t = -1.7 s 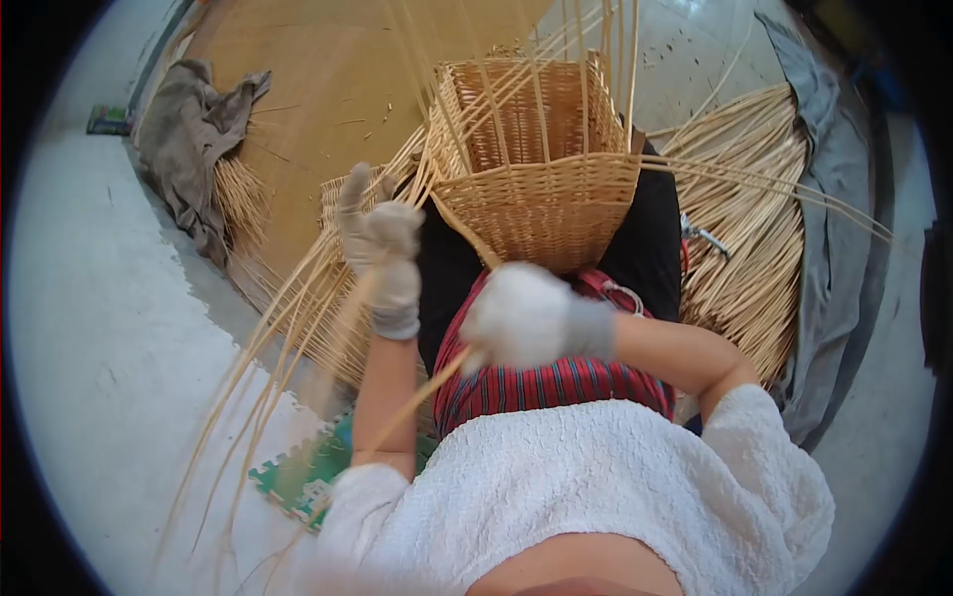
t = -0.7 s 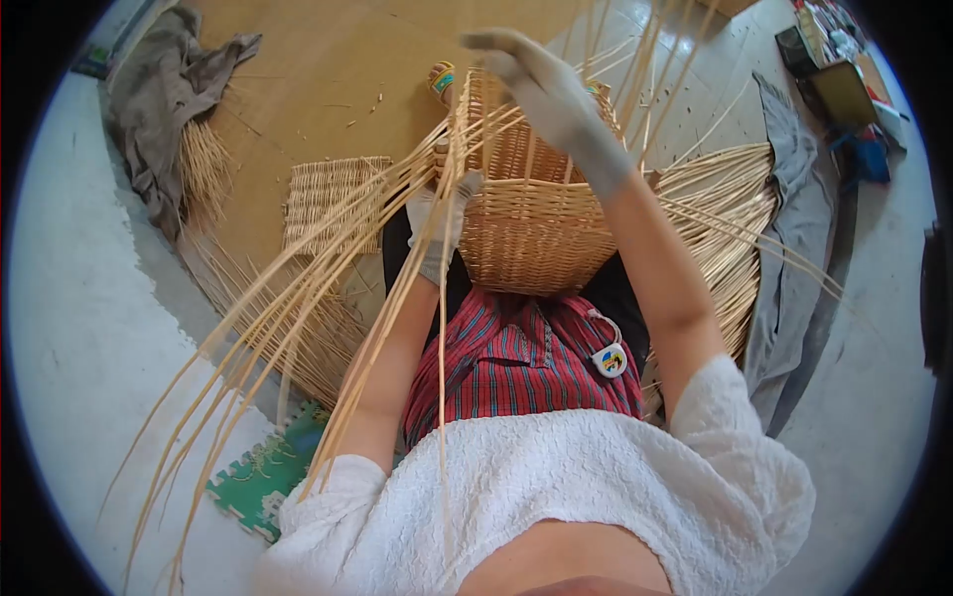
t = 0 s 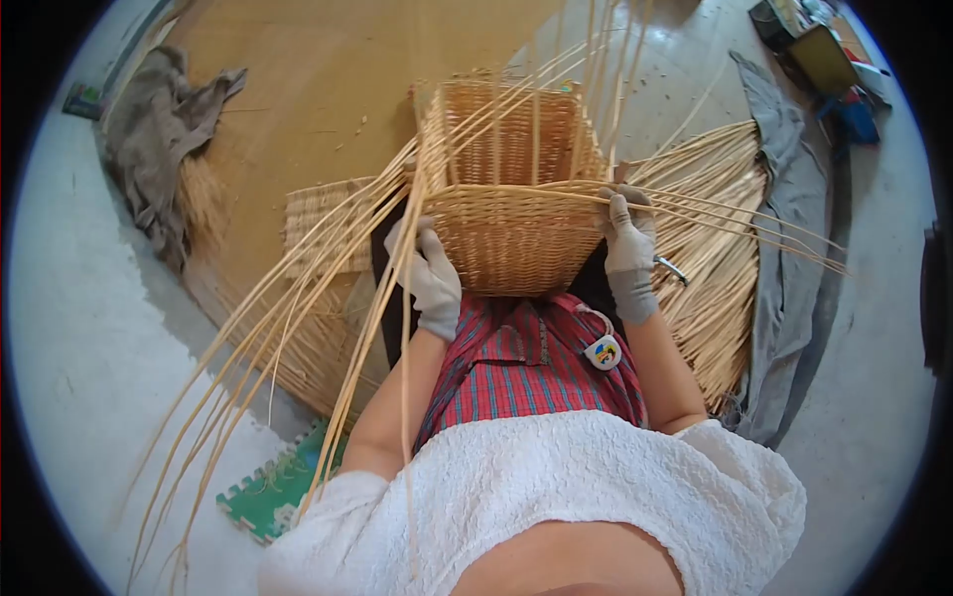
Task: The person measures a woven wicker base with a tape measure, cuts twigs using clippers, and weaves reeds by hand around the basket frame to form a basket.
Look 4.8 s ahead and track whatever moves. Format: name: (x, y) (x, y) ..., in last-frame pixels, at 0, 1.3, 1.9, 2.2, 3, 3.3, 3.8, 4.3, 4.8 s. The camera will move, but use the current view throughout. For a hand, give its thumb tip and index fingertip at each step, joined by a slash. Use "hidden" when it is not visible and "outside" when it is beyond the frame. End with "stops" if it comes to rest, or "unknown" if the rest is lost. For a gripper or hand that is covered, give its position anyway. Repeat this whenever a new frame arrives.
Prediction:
unfinished square wicker basket: (515, 186) (535, 204) (528, 199) (523, 189) (536, 195) (522, 200) (511, 188) (512, 193) (520, 186)
left hand: (439, 220)/(430, 205) (562, 160)/(550, 154) (555, 213)/(546, 185) (425, 229)/(402, 197) (437, 232)/(404, 202) (439, 232)/(424, 211) (474, 176)/(466, 169) (489, 166)/(465, 147) (561, 180)/(549, 196)
right hand: (619, 190)/(613, 185) (680, 192)/(684, 189) (630, 172)/(637, 159) (414, 113)/(482, 102) (458, 128)/(459, 106) (542, 191)/(528, 193) (531, 121)/(528, 90) (613, 194)/(612, 190) (645, 213)/(666, 189)

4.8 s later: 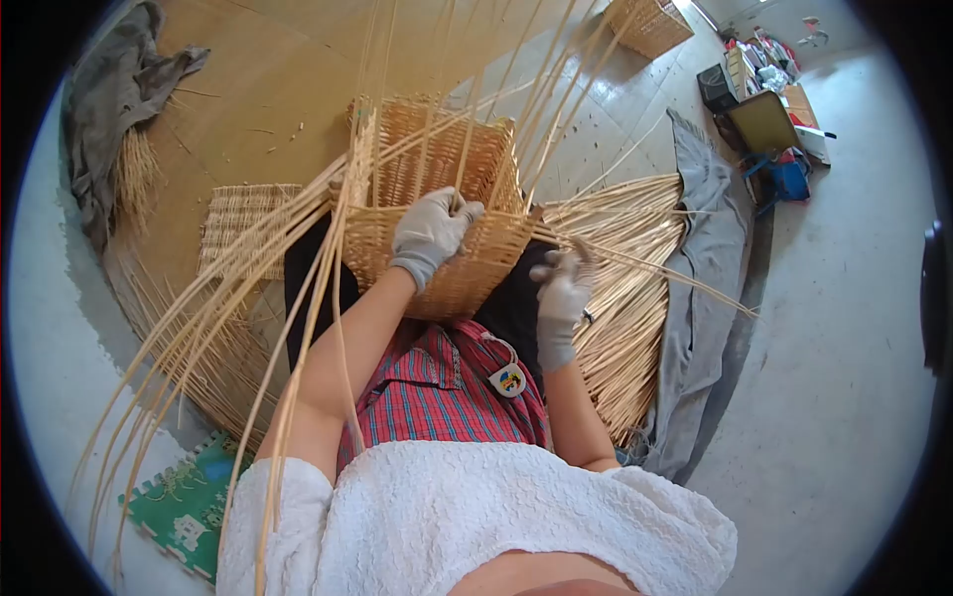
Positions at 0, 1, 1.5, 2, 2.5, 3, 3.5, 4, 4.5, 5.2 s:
unfinished square wicker basket: (438, 206) (405, 216) (415, 203) (419, 200) (428, 203) (431, 207) (437, 210) stops
left hand: (478, 206)/(464, 220) (333, 277)/(321, 229) (336, 245)/(312, 218) (379, 204)/(354, 173) (368, 195)/(346, 174) (386, 223)/(380, 209) (431, 193)/(423, 209) (462, 196)/(457, 172) (466, 180)/(454, 204) (497, 212)/(489, 214)
right hand: (557, 244)/(580, 224) (316, 421)/(316, 394) (503, 197)/(492, 191) (478, 174)/(473, 164) (436, 81)/(455, 26) (526, 221)/(520, 213) (478, 118)/(485, 95) (577, 223)/(576, 219) (592, 238)/(560, 226) (603, 139)/(605, 130)

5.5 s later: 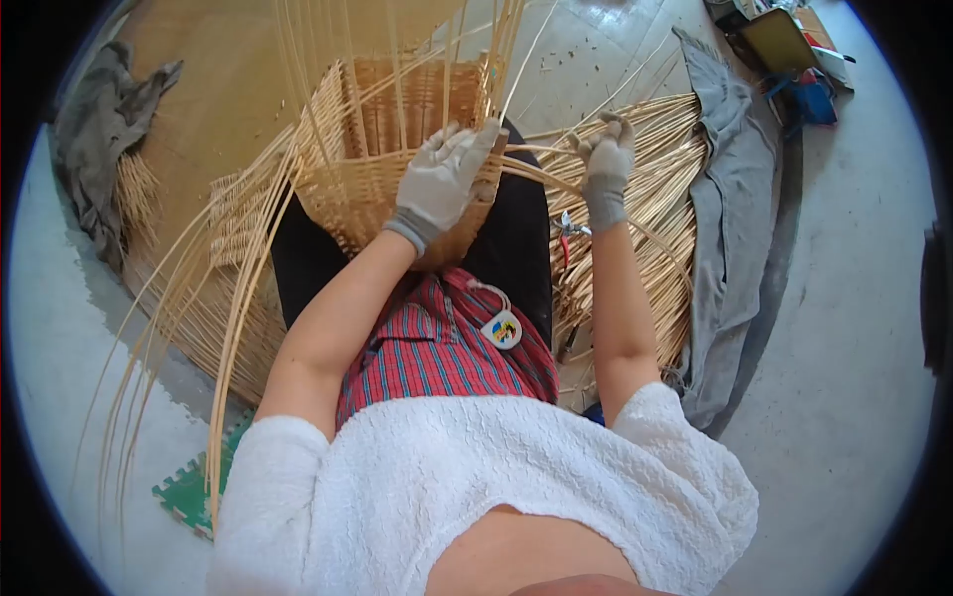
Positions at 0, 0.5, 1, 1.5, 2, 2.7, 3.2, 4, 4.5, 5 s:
unfinished square wicker basket: (402, 161) (403, 160) (391, 152) (401, 161) (392, 160) (381, 159) (388, 158) (392, 162) (385, 158) (379, 150)
left hand: (489, 185)/(493, 127) (393, 144)/(408, 145) (521, 137)/(516, 118) (282, 196)/(278, 180) (268, 223)/(283, 206) (359, 142)/(362, 138) (387, 116)/(378, 115) (272, 204)/(275, 200) (288, 218)/(285, 198) (324, 157)/(295, 117)
right hand: (618, 122)/(609, 114) (498, 133)/(516, 106) (491, 116)/(501, 115) (277, 313)/(236, 309) (413, 110)/(411, 98) (481, 140)/(476, 118) (515, 147)/(514, 135) (425, 185)/(431, 139) (346, 310)/(361, 288) (445, 133)/(446, 125)

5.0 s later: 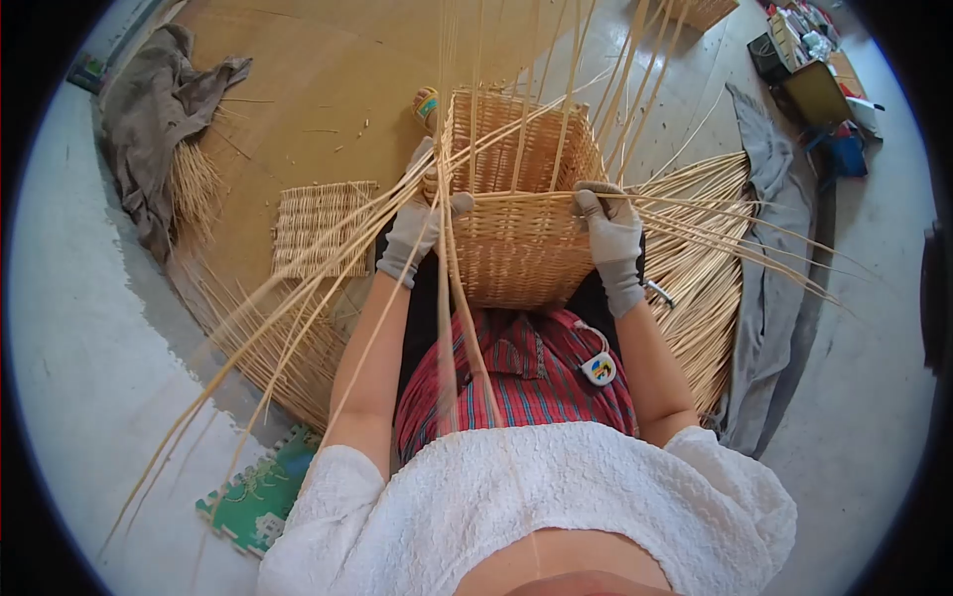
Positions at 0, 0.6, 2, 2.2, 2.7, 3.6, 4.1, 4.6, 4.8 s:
unfinished square wicker basket: (518, 198) (519, 196) (536, 201) (533, 206) (542, 210) (527, 213) (528, 213) (529, 222) (537, 221)
left hand: (466, 194)/(427, 145) (424, 171)/(423, 146) (576, 236)/(594, 210) (459, 239)/(434, 209) (451, 259)/(431, 222) (442, 256)/(427, 231) (491, 210)/(497, 183) (512, 198)/(496, 199) (555, 203)/(539, 186)
right hand: (581, 193)/(580, 185) (574, 213)/(572, 192) (650, 197)/(651, 180) (609, 181)/(610, 153) (450, 136)/(523, 139) (533, 212)/(504, 219) (529, 153)/(540, 118) (609, 231)/(598, 224) (641, 226)/(642, 215)

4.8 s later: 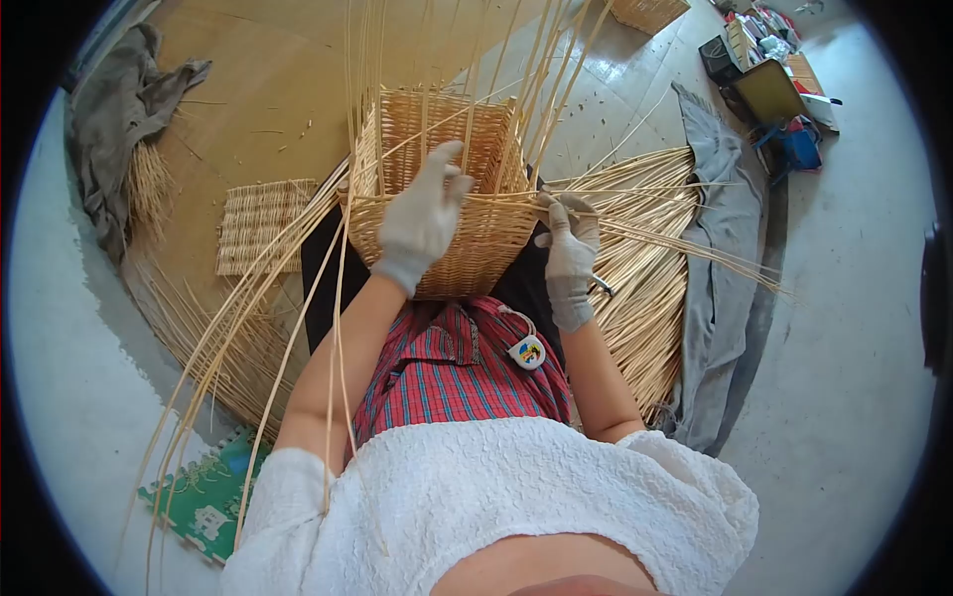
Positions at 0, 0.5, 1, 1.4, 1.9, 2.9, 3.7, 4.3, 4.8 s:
unfinished square wicker basket: (444, 194) (447, 192) (427, 196) (421, 194) (435, 190) (437, 193) (446, 190) (443, 186) (436, 184)
left hand: (455, 172)/(443, 158) (482, 188)/(471, 194) (324, 224)/(318, 223) (340, 204)/(341, 177) (373, 187)/(353, 176) (440, 177)/(433, 188) (513, 208)/(511, 180) (485, 217)/(494, 196) (333, 211)/(342, 205)
right hand: (553, 197)/(556, 187) (583, 233)/(585, 222) (431, 265)/(429, 234) (359, 317)/(365, 309) (396, 117)/(391, 80) (528, 142)/(541, 107) (491, 243)/(492, 205) (545, 167)/(551, 158) (358, 255)/(350, 244)

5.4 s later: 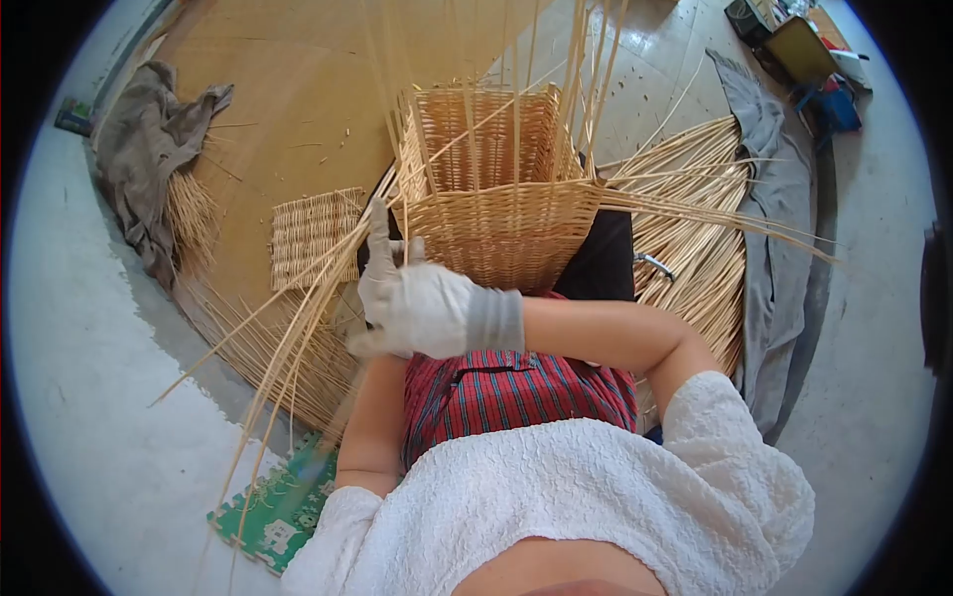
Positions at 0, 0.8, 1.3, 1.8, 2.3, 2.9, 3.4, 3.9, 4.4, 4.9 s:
unfinished square wicker basket: (496, 188) (482, 187) (492, 189) (485, 193) (475, 187) (484, 188) (489, 187) (494, 181) stops
left hand: (404, 258)/(378, 235) (451, 229)/(457, 183) (516, 212)/(536, 174) (399, 243)/(381, 228) (422, 205)/(411, 179) (414, 208)/(382, 191) (493, 177)/(482, 186) (537, 222)/(556, 185) (417, 223)/(390, 191) (407, 222)/(382, 204)
right hand: (386, 335)/(364, 332) (570, 194)/(580, 172) (648, 198)/(653, 176) (400, 301)/(388, 280) (558, 189)/(550, 180) (568, 198)/(565, 188) (557, 140)/(581, 89) (601, 155)/(620, 126) (398, 112)/(462, 111) (411, 119)/(470, 112)

